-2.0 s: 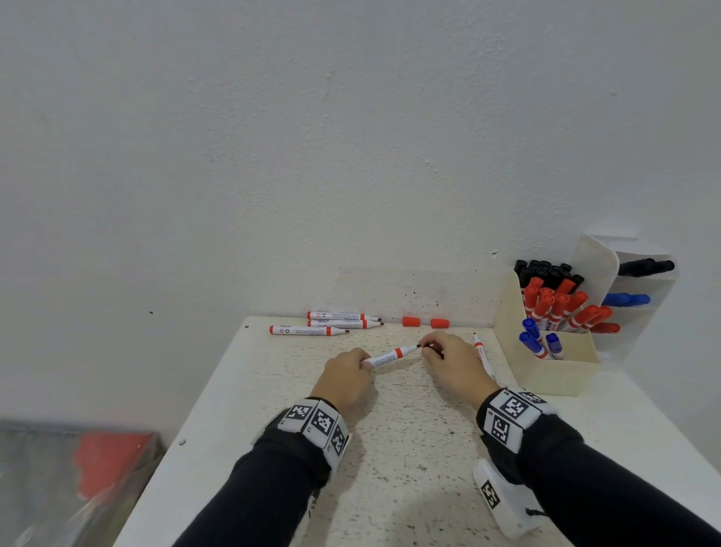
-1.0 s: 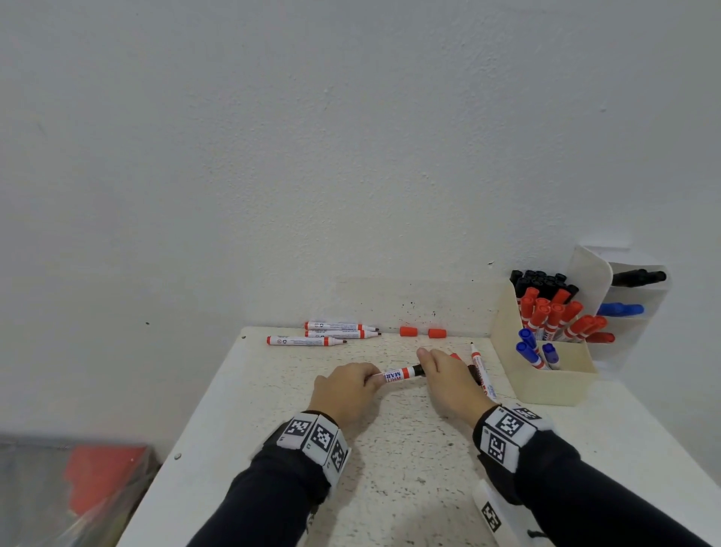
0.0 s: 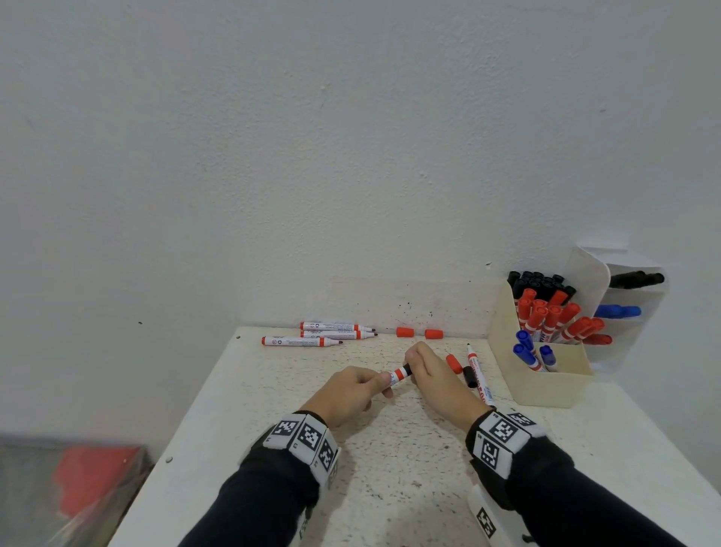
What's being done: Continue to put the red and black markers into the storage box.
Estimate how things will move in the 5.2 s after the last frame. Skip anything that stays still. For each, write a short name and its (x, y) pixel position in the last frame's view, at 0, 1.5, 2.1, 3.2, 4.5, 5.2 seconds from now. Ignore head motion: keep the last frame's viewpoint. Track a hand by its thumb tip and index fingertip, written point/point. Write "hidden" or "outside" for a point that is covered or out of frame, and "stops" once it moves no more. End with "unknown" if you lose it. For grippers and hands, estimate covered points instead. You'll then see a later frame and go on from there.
black whiteboard marker: (398, 376) (490, 277) (550, 262) (545, 251) (529, 270) (576, 255)
black marker cap: (408, 369) (523, 252) (577, 231) (570, 230) (540, 239) (592, 225)
red whiteboard marker: (301, 342) (337, 348) (380, 366) (383, 372) stops
left hand: (391, 367)/(391, 396) (320, 362)/(324, 349) (372, 372)/(371, 363) (375, 372)/(376, 366) stops
right hand: (406, 350)/(404, 368) (516, 253)/(519, 244) (578, 232)/(573, 223) (571, 231)/(563, 223) (531, 243)/(541, 230) (592, 235)/(580, 218)

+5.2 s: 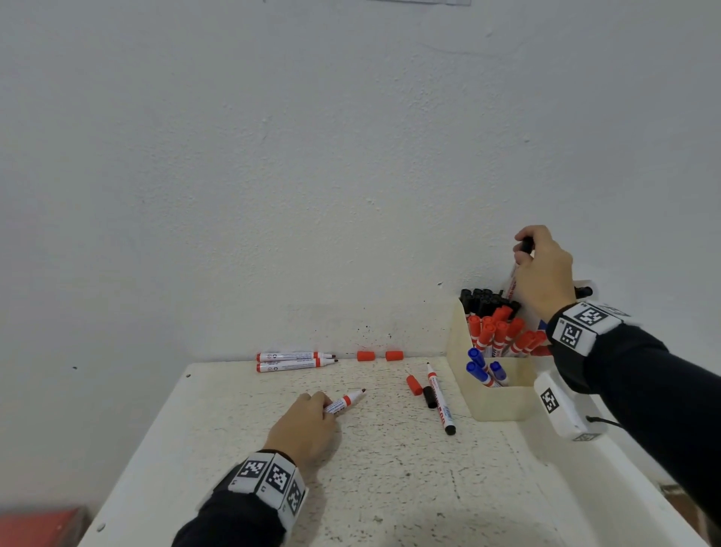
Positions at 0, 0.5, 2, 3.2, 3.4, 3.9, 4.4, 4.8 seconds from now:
red whiteboard marker: (342, 403) (343, 403) (344, 405) (341, 394) (341, 391) (350, 391) stops
red marker cap: (413, 385) (413, 385) (413, 385) (387, 352) (383, 363) (367, 379) (368, 384) (362, 381)
left hand: (334, 403)/(336, 398) (333, 403)/(336, 400) (334, 404)/(335, 399) (331, 391)/(334, 403) (330, 389)/(332, 397) (334, 391)/(338, 398) (351, 388)/(344, 392) (346, 383)/(345, 409)
right hand: (528, 254)/(517, 239) (531, 256)/(519, 243) (480, 298)/(472, 296) (385, 353)/(380, 349) (385, 371)/(369, 362) (367, 381)/(352, 373) (369, 357)/(380, 388) (360, 357)/(364, 385)

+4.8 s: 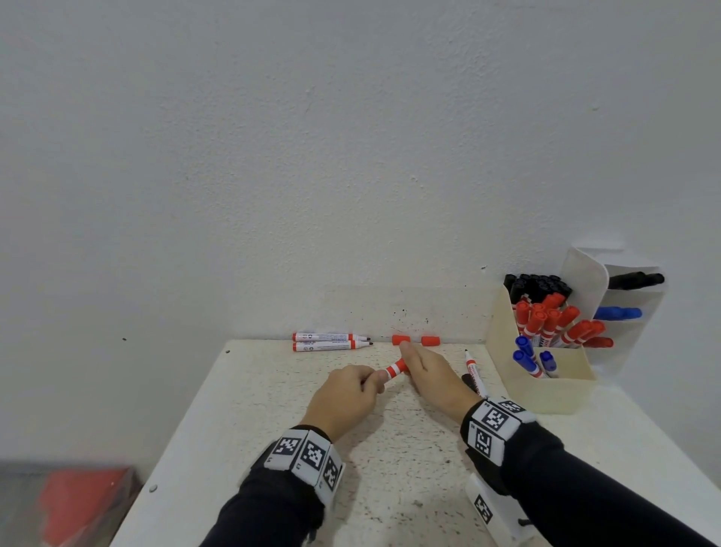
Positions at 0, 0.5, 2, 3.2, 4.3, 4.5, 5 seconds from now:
red whiteboard marker: (390, 372) (404, 350) (523, 312) hidden hidden hidden hidden
red whiteboard marker: (331, 345) (341, 345) (373, 361) (373, 363) (383, 370) (381, 364) (389, 371)
red marker cap: (402, 364) (428, 321) hidden hidden hidden hidden hidden
red marker cap: (430, 341) (430, 341) (430, 341) hidden (407, 357) (400, 350) (408, 360)
left hand: (384, 366)/(384, 392) (347, 335)/(344, 327) (361, 366)/(356, 360) (362, 360)/(361, 362) (387, 371)/(377, 373) (385, 365)/(377, 367) (396, 374)/(390, 367)
right hand: (400, 340)/(403, 369) (417, 315)/(414, 325) (533, 302)/(527, 303) (419, 352)/(425, 345) (404, 330)/(397, 346) (405, 333)/(393, 333) (409, 328)/(406, 367)

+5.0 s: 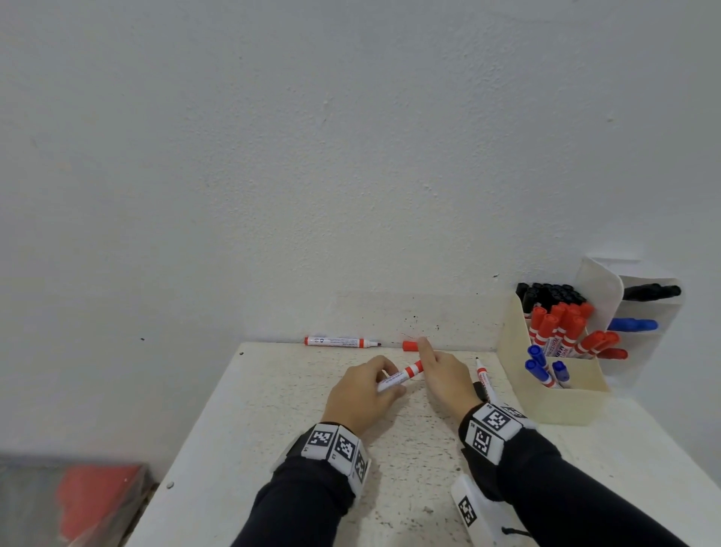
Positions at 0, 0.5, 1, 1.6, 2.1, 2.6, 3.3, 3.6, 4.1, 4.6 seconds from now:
red whiteboard marker: (400, 377) (401, 371) (401, 348) (550, 310) (535, 328) hidden hidden hidden hidden hidden
red whiteboard marker: (341, 342) (341, 342) (341, 342) (343, 342) (349, 360) (361, 349) (370, 360) (370, 362) (373, 362) (384, 359)
red marker cap: (419, 367) (411, 364) (433, 323) (561, 270) hidden hidden hidden hidden hidden hidden
left hand: (407, 380)/(401, 373) (395, 366)/(397, 390) (368, 337)/(373, 355) (351, 352)/(345, 336) (335, 351)/(334, 343) (352, 352)/(346, 361) (358, 362)/(351, 370) (360, 362)/(353, 372) (361, 361)/(356, 371) (367, 358)/(365, 370)
right hand: (421, 334)/(417, 374) (413, 339)/(406, 354) (427, 309)/(424, 322) (561, 269)/(550, 275) (538, 300)/(538, 302) (427, 334)/(423, 337) (411, 362)/(405, 345) (416, 359)/(407, 351) (409, 356)/(406, 338) (416, 344)/(418, 336)

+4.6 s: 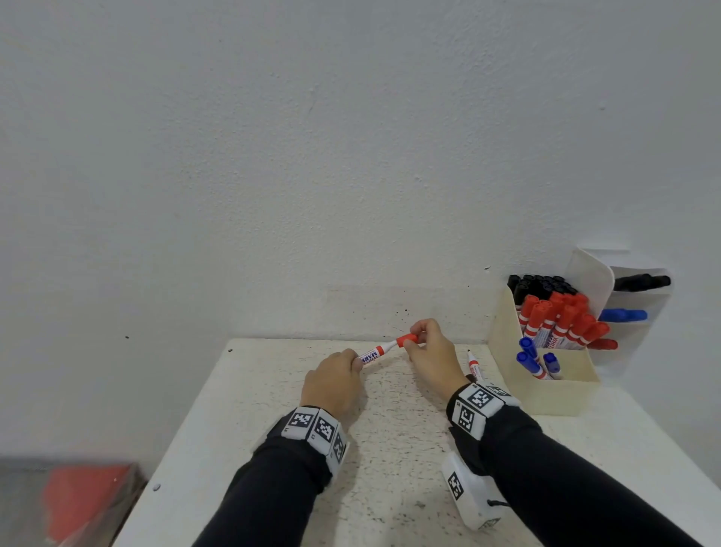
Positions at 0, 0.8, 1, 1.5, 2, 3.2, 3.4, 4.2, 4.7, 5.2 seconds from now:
red whiteboard marker: (375, 353) (416, 364) (438, 365) (591, 281) (567, 315) hidden hidden hidden hidden hidden
black whiteboard marker: (474, 368) (474, 368) (474, 368) (474, 368) (499, 378) (379, 370) (380, 379) (411, 375) (451, 365) (473, 359)
red marker cap: (407, 339) (426, 353) (442, 350) (610, 246) (569, 293) hidden hidden hidden hidden hidden
black marker cap: (481, 383) (481, 383) (481, 383) (481, 383) (481, 383) (455, 389) (454, 386) (441, 359) (465, 352) (491, 349)
left hand: (358, 353)/(357, 365) (405, 361)/(409, 382) (425, 353)/(433, 388) (488, 400)/(484, 386) (503, 408)/(493, 399) (367, 378)/(352, 388) (365, 382)/(358, 378) (406, 376)/(396, 390) (442, 361)/(425, 407) (465, 356)/(462, 389)
right hand: (408, 338)/(409, 330) (425, 322)/(435, 356) (437, 319)/(443, 351) (601, 244)/(593, 239) (569, 295)/(554, 285) (456, 387)/(449, 379) (452, 386)/(448, 381) (439, 336)/(440, 365) (457, 331)/(466, 355) (481, 329)/(485, 353)

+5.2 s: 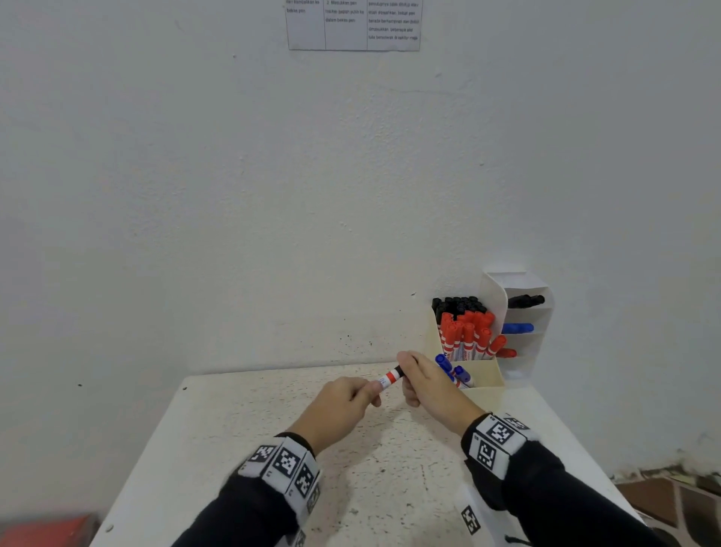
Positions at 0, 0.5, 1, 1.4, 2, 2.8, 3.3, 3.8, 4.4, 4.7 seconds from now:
black whiteboard marker: (386, 380) (468, 279) (455, 304) (451, 296) hidden hidden hidden hidden hidden hidden
black marker cap: (401, 370) (491, 252) (462, 283) (456, 284) hidden hidden hidden hidden hidden hidden
bunch of blue markers: (452, 370) (452, 370) (458, 366) (455, 372) (455, 371) (453, 370) (453, 364) (479, 372) (466, 371) (466, 371)
left hand: (382, 377)/(381, 406) (453, 379)/(427, 341) (453, 356)/(463, 329) (453, 374)/(462, 343) (453, 365)/(461, 341) (451, 366)/(456, 348) (449, 364)/(455, 346) (451, 375)/(461, 351) (445, 359)/(453, 332) (445, 365)/(451, 331)
right hand: (398, 352)/(400, 372) (479, 249)/(477, 251) (451, 285)/(454, 276) (454, 278)/(454, 276) (450, 298)/(447, 304) (452, 305)/(444, 302) (453, 382)/(447, 356) (507, 369)/(497, 346) (469, 359)/(481, 312) (478, 363)/(486, 317)

